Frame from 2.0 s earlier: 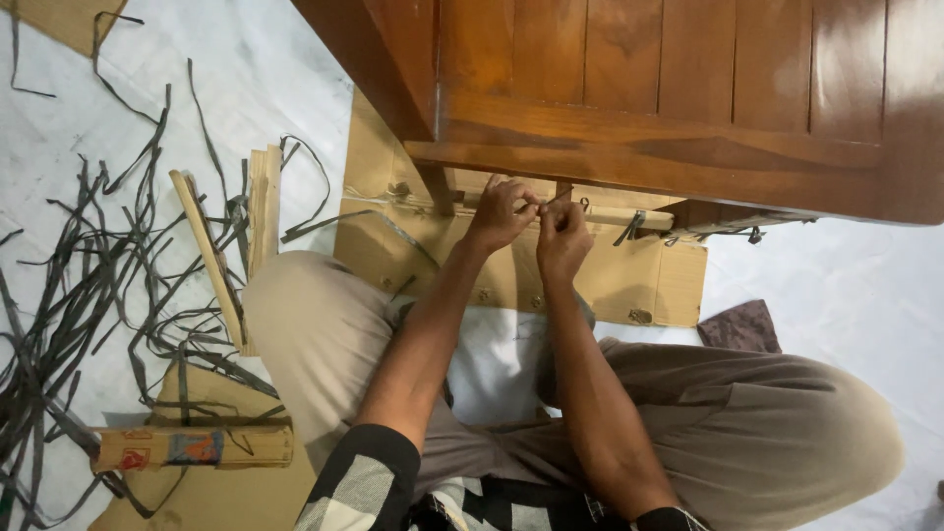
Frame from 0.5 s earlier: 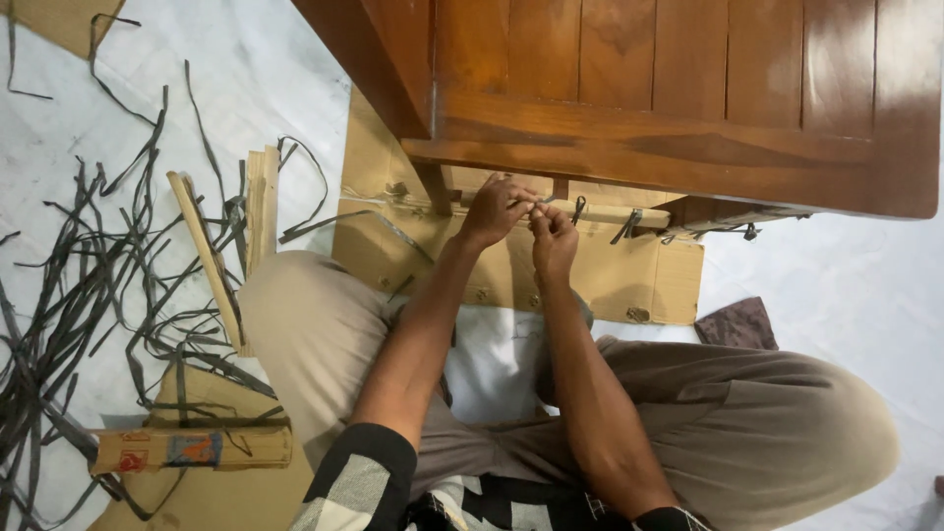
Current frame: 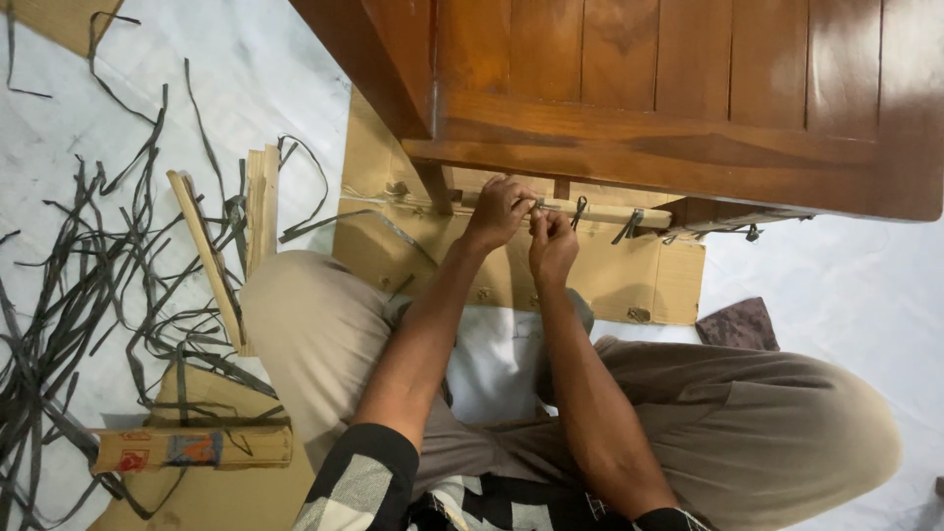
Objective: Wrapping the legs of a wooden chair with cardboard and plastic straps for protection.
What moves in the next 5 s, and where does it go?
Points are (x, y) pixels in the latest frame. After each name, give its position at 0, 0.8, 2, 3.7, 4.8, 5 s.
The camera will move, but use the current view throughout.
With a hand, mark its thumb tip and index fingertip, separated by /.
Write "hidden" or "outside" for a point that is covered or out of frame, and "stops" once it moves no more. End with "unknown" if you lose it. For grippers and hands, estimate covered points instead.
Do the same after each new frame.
short black plastic strap: hidden hidden hidden (372, 349) (360, 295) (372, 300)
left hand: (531, 203)/(535, 202) (527, 203)/(531, 202) (469, 255)/(476, 243) (352, 342)/(336, 357) (381, 308)/(381, 307) (393, 313)/(401, 311)
right hand: (540, 213)/(536, 219) (535, 240)/(532, 246) (481, 285)/(483, 286) (378, 352)/(376, 338) (363, 263)/(361, 270) (339, 290)/(342, 284)

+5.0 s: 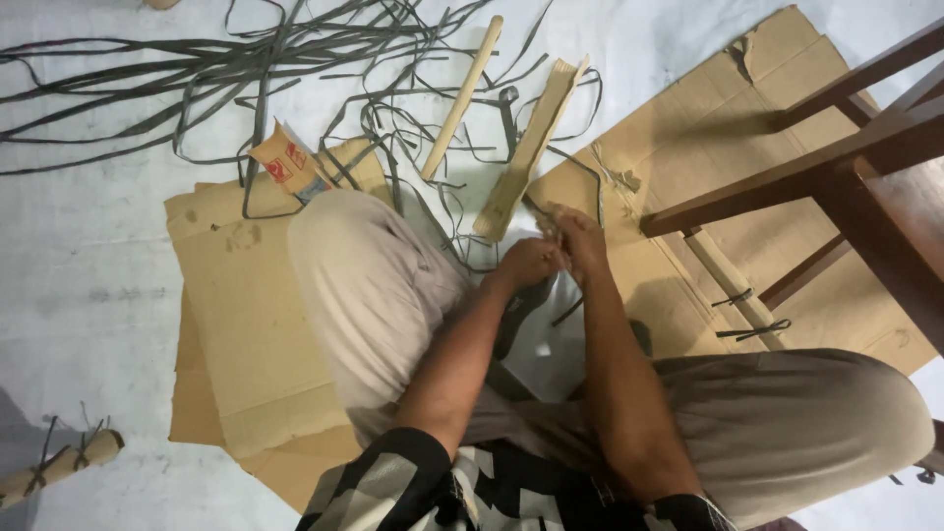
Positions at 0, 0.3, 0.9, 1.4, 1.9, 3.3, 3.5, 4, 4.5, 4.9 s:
wide corrugated cardboard strip: (528, 150) (528, 150) (543, 148) (526, 161) (536, 167) (530, 161) (532, 168) stops
narrow folded cardboard strip: (462, 99) (462, 99) (462, 99) (462, 99) (459, 115) (489, 139) stops
short black plastic strap: (558, 240) (573, 240) hidden hidden hidden hidden hidden (532, 223) (520, 234) (529, 257)
left hand: (554, 263)/(559, 267) (561, 272)/(569, 277) (510, 224)/(518, 223) (432, 215)/(431, 207) (439, 199)/(433, 191) (410, 186)/(413, 180) (460, 195)/(460, 192) (526, 224)/(522, 233) (482, 201)/(485, 204) (458, 192)/(418, 183)
right hand: (558, 211)/(557, 210) (586, 191)/(590, 178) (572, 214)/(592, 202) (482, 255)/(482, 233) (487, 266)/(487, 245) (476, 269)/(477, 250) (482, 253)/(486, 244) (541, 231)/(535, 229) (542, 246)/(539, 249) (583, 235)/(580, 244)

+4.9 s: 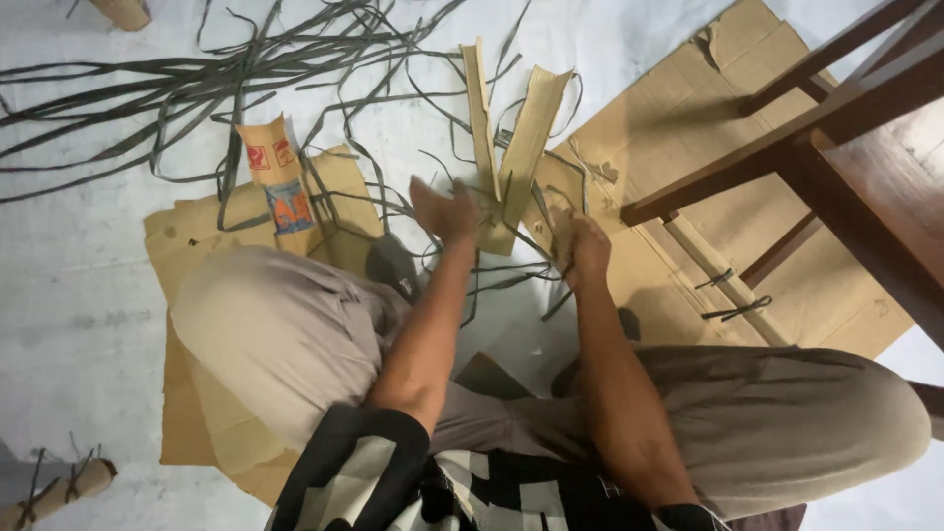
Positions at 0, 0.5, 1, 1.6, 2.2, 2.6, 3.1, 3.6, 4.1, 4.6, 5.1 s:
short black plastic strap: (528, 240) (590, 265) (658, 293) (672, 286) (682, 271) (687, 261) (687, 245) (699, 252) stops
left hand: (458, 183)/(419, 176) (608, 225)/(603, 219) (669, 258)/(670, 253) (691, 270)/(698, 260) (695, 262)/(694, 258) (697, 253)/(696, 254) (686, 250)/(681, 248) (692, 261)/(697, 254) stops
right hand: (577, 216)/(575, 225) (613, 239)/(609, 240) (661, 306)/(652, 318) (683, 281)/(680, 276) (677, 278)/(679, 282) (666, 273)/(656, 272) (692, 255)/(676, 262) (718, 240)/(704, 242) (733, 264)/(708, 255) (672, 274)/(672, 266) (663, 267)/(654, 270)

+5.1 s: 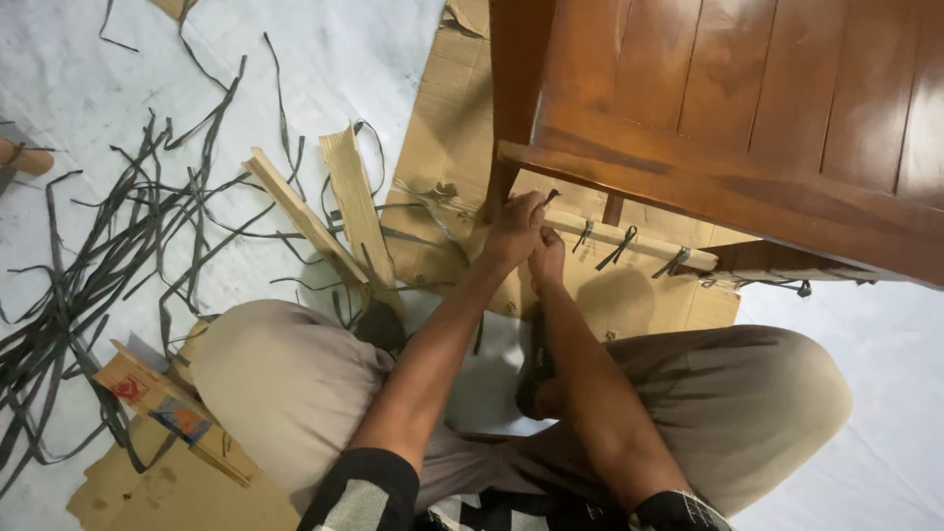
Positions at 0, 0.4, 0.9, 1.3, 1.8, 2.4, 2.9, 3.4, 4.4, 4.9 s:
short black plastic strap: (547, 204) (536, 229) (531, 228) (538, 223) (531, 228) (524, 226) (522, 226) (524, 224) (524, 223) (541, 226)
left hand: (541, 208)/(542, 208) (541, 214)/(543, 204) (535, 218)/(536, 216) (528, 216)/(540, 210) (527, 216)/(541, 216) (527, 220)/(531, 218) (527, 218)/(533, 218) (528, 208)/(532, 204) (525, 203)/(524, 204) (509, 209)/(514, 197)
right hand: (531, 226)/(527, 231) (535, 225)/(530, 228) (519, 240)/(519, 247) (531, 233)/(534, 234) (534, 229)/(530, 228) (537, 220)/(541, 221) (538, 221)/(534, 220) (534, 222)/(528, 224) (530, 238)/(531, 244) (562, 229)/(564, 224)

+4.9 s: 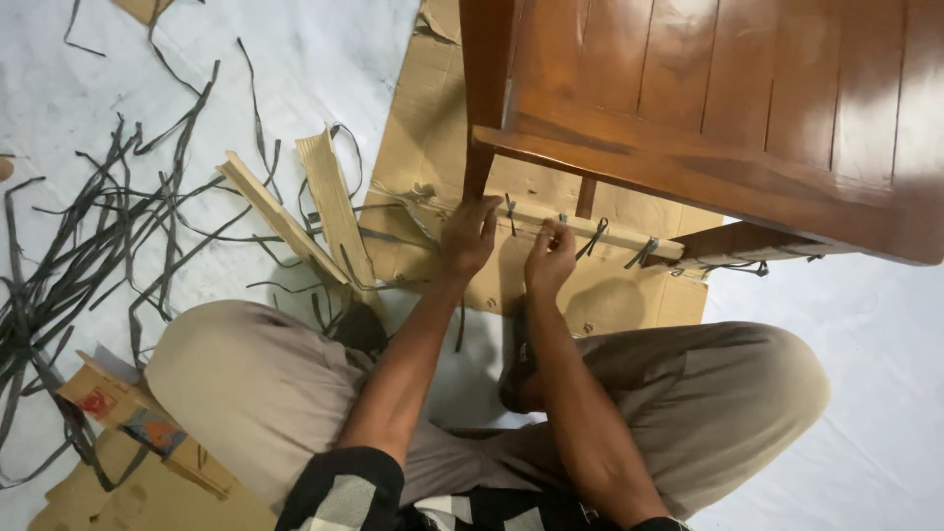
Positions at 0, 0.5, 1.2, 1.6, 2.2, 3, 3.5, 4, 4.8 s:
wooden chair: (676, 103) (676, 103) (728, 98) (739, 100) (741, 102) (734, 124) (698, 113) stops
wide corrugated cardboard strip: (336, 215) (336, 215) (336, 215) (336, 215) (336, 215) (336, 215) (336, 215) (347, 210) (475, 179)
left hand: (496, 211)/(500, 199) (464, 139)/(461, 98) (519, 115)/(519, 70) (613, 145)/(593, 112) (636, 173)/(658, 171) (600, 233)/(598, 227) (459, 263)/(461, 270) (406, 270)/(390, 257) (449, 234)/(458, 228)
right hand: (547, 230)/(550, 225) (732, 231)/(754, 221) (765, 158)/(758, 161) (848, 140)/(830, 142) (938, 134)/(895, 104) (852, 200)/(814, 170) (557, 279)/(551, 286) (465, 313)/(467, 302) (510, 258)/(506, 239)

